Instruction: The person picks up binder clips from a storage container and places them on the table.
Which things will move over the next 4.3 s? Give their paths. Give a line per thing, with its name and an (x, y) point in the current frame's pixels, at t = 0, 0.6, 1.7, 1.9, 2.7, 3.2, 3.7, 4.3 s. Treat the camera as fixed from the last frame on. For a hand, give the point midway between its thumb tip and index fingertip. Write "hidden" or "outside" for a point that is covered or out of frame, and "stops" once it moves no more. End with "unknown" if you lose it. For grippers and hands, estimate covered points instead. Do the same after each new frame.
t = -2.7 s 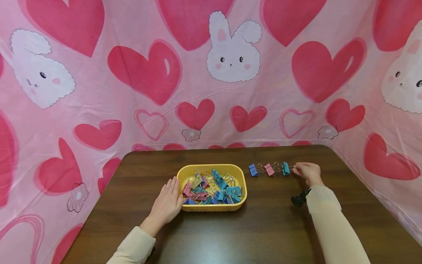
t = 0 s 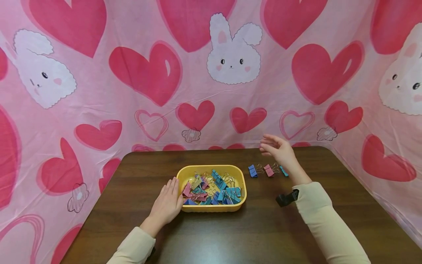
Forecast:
teal binder clip: (208, 201) (208, 201) (208, 201) (208, 201) (206, 201) (208, 200) (209, 194) (218, 182)
right hand: (264, 140) (236, 155) (211, 193) (210, 195) (208, 199) (209, 194) (212, 187) (223, 175)

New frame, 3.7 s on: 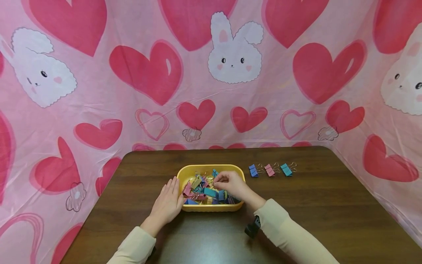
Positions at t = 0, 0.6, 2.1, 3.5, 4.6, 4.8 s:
teal binder clip: (210, 193) (220, 181) (257, 156) (297, 155) (302, 171) (301, 171)
right hand: (214, 186) (225, 174) (268, 149) (311, 152) (316, 170) (316, 170)

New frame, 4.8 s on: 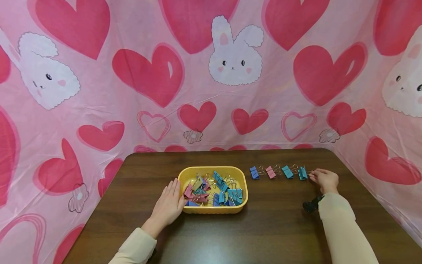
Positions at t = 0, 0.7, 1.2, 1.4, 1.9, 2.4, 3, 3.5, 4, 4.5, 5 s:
right hand: (318, 172) (320, 172) (323, 163) (321, 155) (308, 142) (281, 137) (252, 146) (231, 161) (223, 174) (219, 178) (218, 180)

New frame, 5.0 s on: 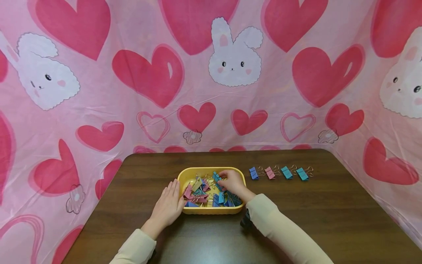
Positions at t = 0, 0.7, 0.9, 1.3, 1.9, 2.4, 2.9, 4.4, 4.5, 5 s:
teal binder clip: (216, 177) (217, 177) (218, 176) (221, 169) (228, 165) (231, 165) (230, 166) (244, 171) (246, 173) (252, 176)
right hand: (217, 181) (219, 178) (221, 176) (225, 170) (230, 166) (231, 166) (230, 167) (251, 168) (252, 170) (260, 174)

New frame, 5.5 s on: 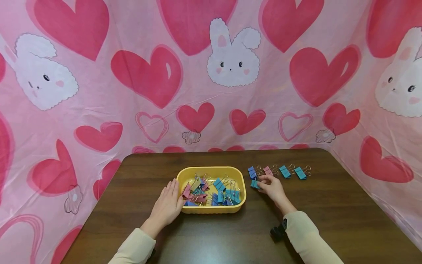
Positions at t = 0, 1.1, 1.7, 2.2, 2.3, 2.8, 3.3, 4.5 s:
right hand: (259, 183) (259, 185) (262, 183) (266, 170) (265, 168) (253, 163) (238, 166) (223, 181)

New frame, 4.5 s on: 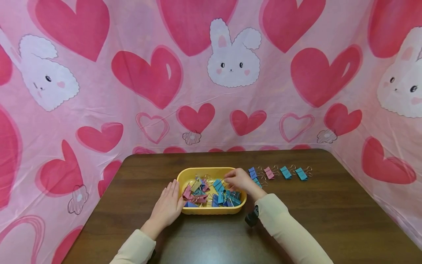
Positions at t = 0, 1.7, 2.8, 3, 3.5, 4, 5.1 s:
teal binder clip: (219, 186) (246, 167) (269, 175) (272, 179) (273, 184) stops
right hand: (223, 182) (256, 159) (280, 169) (283, 172) (284, 176) (284, 176) (275, 157)

